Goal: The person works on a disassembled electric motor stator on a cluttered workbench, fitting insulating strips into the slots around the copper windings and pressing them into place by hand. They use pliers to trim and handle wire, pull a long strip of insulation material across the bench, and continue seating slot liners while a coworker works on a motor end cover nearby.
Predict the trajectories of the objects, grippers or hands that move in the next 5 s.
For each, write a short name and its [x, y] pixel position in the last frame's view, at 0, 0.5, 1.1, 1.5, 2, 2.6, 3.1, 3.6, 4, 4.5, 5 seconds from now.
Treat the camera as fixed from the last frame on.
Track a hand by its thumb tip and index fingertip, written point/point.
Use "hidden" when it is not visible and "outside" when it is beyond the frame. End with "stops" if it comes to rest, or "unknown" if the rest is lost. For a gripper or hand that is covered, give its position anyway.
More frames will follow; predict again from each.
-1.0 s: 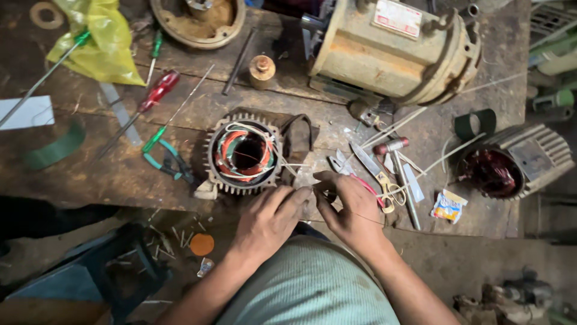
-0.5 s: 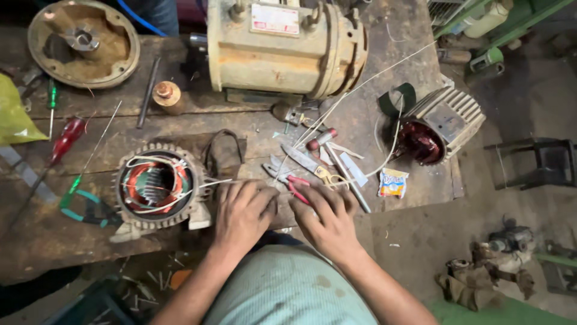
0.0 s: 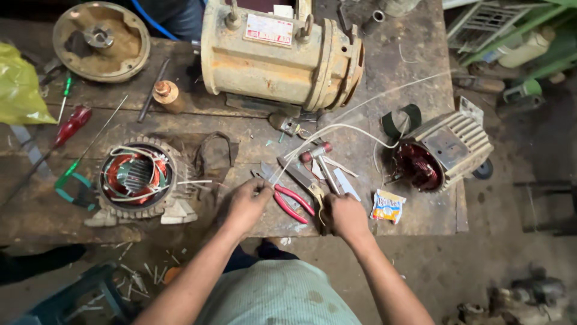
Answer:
brass-handled scissors: [311, 190] [291, 209] [305, 192] [310, 200] stops
long white insulating sleeve: [334, 126] [326, 127] [343, 170] stops
short white insulating sleeve piece: hidden hidden hidden [376, 185] [391, 185] [410, 214] [350, 227] [292, 188] [261, 166] [232, 172] [195, 180]
left hand: [271, 190]/[269, 189] [275, 191]/[269, 186] [301, 250]/[303, 245] [259, 195]/[243, 175] [288, 210]/[285, 193] [321, 239]/[317, 225] [316, 241]/[309, 201] [229, 193]/[234, 181] [198, 178]/[203, 161] [201, 176]/[211, 161] [189, 169]/[192, 160]
right hand: [321, 209]/[326, 200] [304, 244]/[313, 244] [314, 219]/[310, 217] [358, 206]/[349, 200] [376, 199]/[370, 186] [374, 229]/[374, 218] [325, 229]/[324, 219] [285, 193]/[282, 183] [254, 174]/[252, 169] [227, 170]/[241, 185] [300, 195]/[281, 193]

